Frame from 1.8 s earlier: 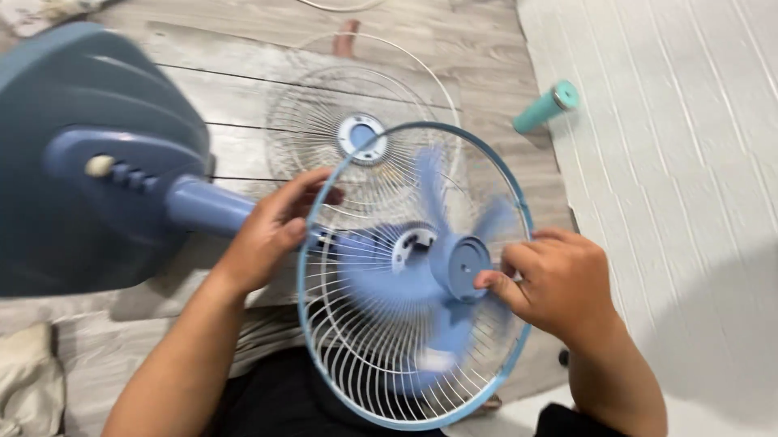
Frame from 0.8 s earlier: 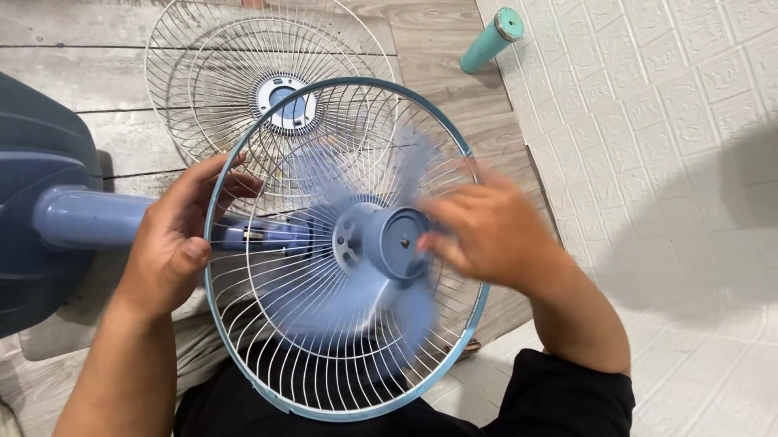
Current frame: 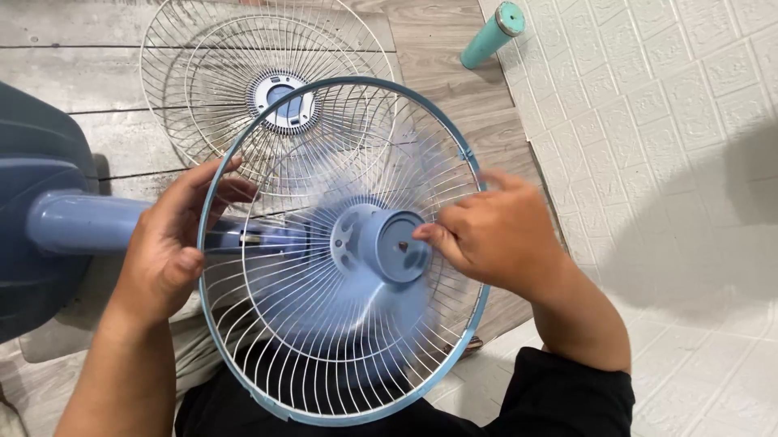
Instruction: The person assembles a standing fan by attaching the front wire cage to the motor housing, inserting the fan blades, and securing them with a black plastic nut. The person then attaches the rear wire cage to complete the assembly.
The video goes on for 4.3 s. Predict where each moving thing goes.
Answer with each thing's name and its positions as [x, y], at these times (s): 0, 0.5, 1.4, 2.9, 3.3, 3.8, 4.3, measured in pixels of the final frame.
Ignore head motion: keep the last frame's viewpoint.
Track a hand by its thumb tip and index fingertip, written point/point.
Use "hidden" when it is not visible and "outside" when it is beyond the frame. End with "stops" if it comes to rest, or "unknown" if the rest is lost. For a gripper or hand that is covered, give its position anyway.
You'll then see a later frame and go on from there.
left hand: [194, 256]/[233, 163] [195, 258]/[233, 167] [196, 259]/[235, 169] [201, 262]/[240, 169] [207, 258]/[238, 169] [139, 193]/[160, 116] [218, 274]/[241, 158]
right hand: [409, 238]/[440, 233] [410, 267]/[419, 233] [404, 282]/[398, 242] [421, 219]/[409, 212] [410, 246]/[401, 236] [396, 233]/[424, 241] [411, 233]/[405, 234]

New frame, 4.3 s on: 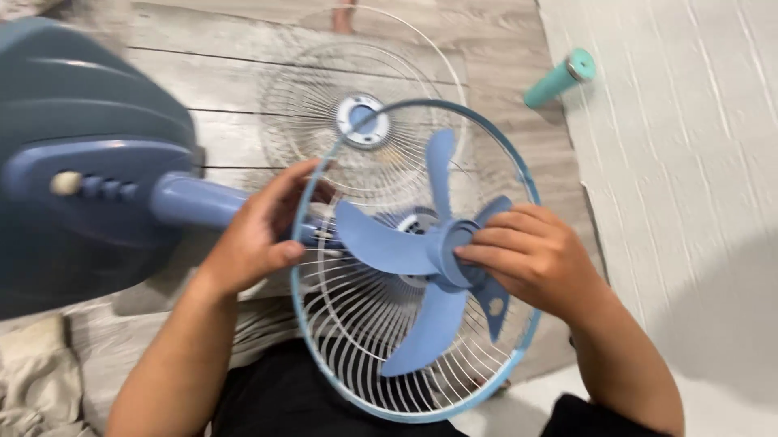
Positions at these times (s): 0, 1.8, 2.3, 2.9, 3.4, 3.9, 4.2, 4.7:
blue five-blade fan propeller: [457, 254] [411, 268] [411, 268] [411, 268] [411, 268] [411, 268] [430, 264] [430, 267]
black plastic nut: hidden [567, 330] [558, 351] [525, 323] [621, 254] [440, 267] [433, 266] [432, 269]
right hand: [470, 250]/[463, 250] [559, 333]/[579, 333] [546, 348]/[564, 350] [521, 322]/[529, 316] [615, 266]/[638, 247] [452, 292]/[447, 258] [442, 289]/[435, 260] [451, 277]/[428, 275]

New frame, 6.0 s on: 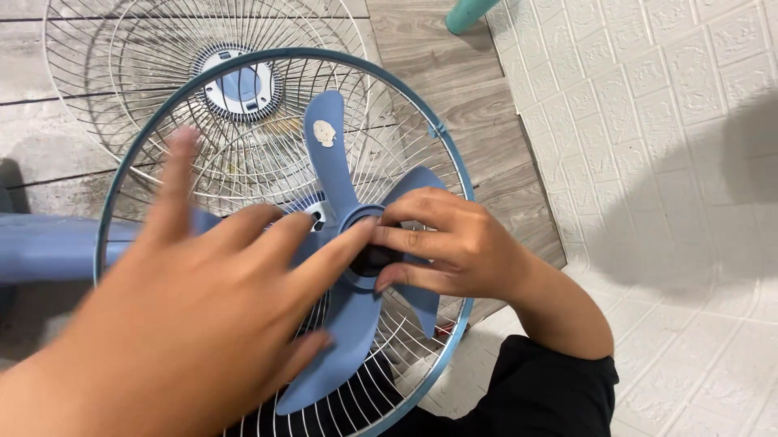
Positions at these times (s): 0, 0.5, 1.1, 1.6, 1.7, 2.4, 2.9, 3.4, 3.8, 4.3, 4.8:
black plastic nut: [373, 249] [372, 249] [380, 250] [380, 248] [381, 248] [391, 240] [365, 242] [375, 242] stops
left hand: [322, 336]/[353, 220] [317, 252]/[359, 194] [328, 287]/[357, 195] [330, 288]/[361, 193] [336, 280]/[364, 194] [335, 273]/[358, 216] [332, 266]/[356, 195] [332, 275]/[354, 191] stops
right hand: [379, 278]/[370, 240] [396, 267]/[373, 270] [385, 282]/[382, 232] [401, 267]/[373, 256] [415, 273]/[376, 261] [434, 261]/[385, 254] [406, 256]/[367, 249] [384, 261]/[374, 223] [415, 254]/[371, 255] [389, 260]/[372, 231] [395, 273]/[369, 240]

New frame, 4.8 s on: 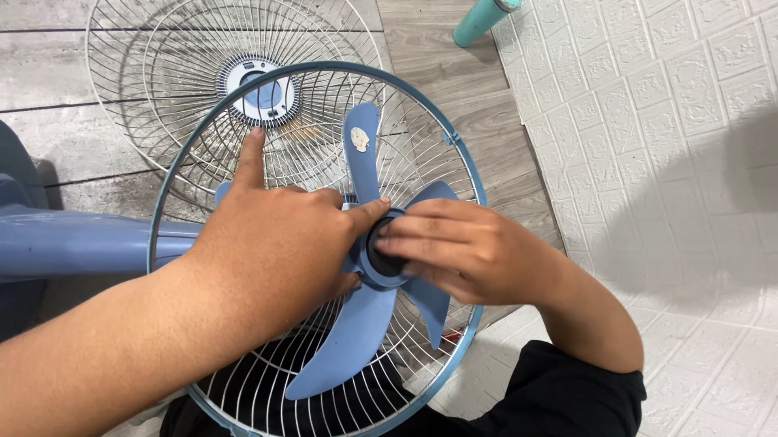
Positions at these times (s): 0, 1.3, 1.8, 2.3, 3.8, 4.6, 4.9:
right hand: [409, 276]/[384, 244] [420, 261]/[401, 231] [422, 246]/[391, 250] [376, 262]/[406, 224] [405, 257]/[392, 236] [400, 278]/[406, 242] [407, 257]/[396, 237]

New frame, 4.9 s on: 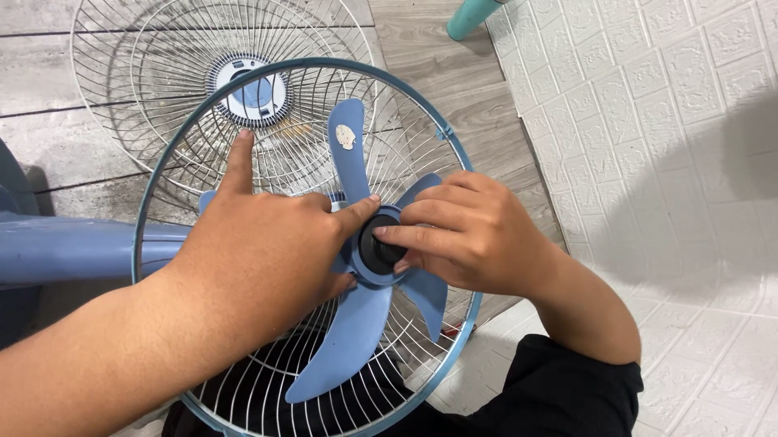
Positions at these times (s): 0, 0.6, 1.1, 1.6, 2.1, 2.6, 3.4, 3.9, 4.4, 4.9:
black plastic nut: [384, 244] [386, 246] [386, 247] [387, 246] [407, 241] [388, 248] stops
right hand: [399, 258]/[387, 237] [393, 284]/[392, 233] [403, 264]/[389, 238] [402, 258]/[387, 241] [423, 263]/[410, 239] [403, 264]/[387, 246] [396, 278]/[384, 240] [399, 268]/[390, 240] [397, 268]/[387, 239] [390, 272]/[388, 238]

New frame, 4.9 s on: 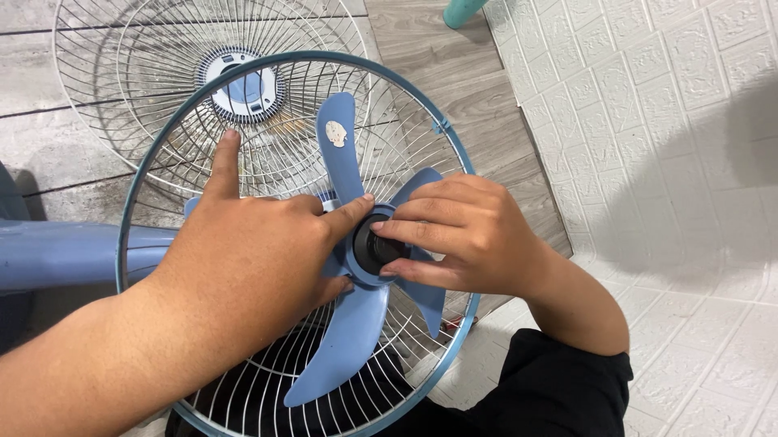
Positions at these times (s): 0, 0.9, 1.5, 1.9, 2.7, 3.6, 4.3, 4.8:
right hand: [386, 267]/[383, 233] [395, 258]/[380, 240] [390, 268]/[390, 224] [399, 259]/[385, 232] [397, 260]/[395, 229] [410, 267]/[382, 246] [403, 263]/[381, 257] [383, 265]/[384, 223]

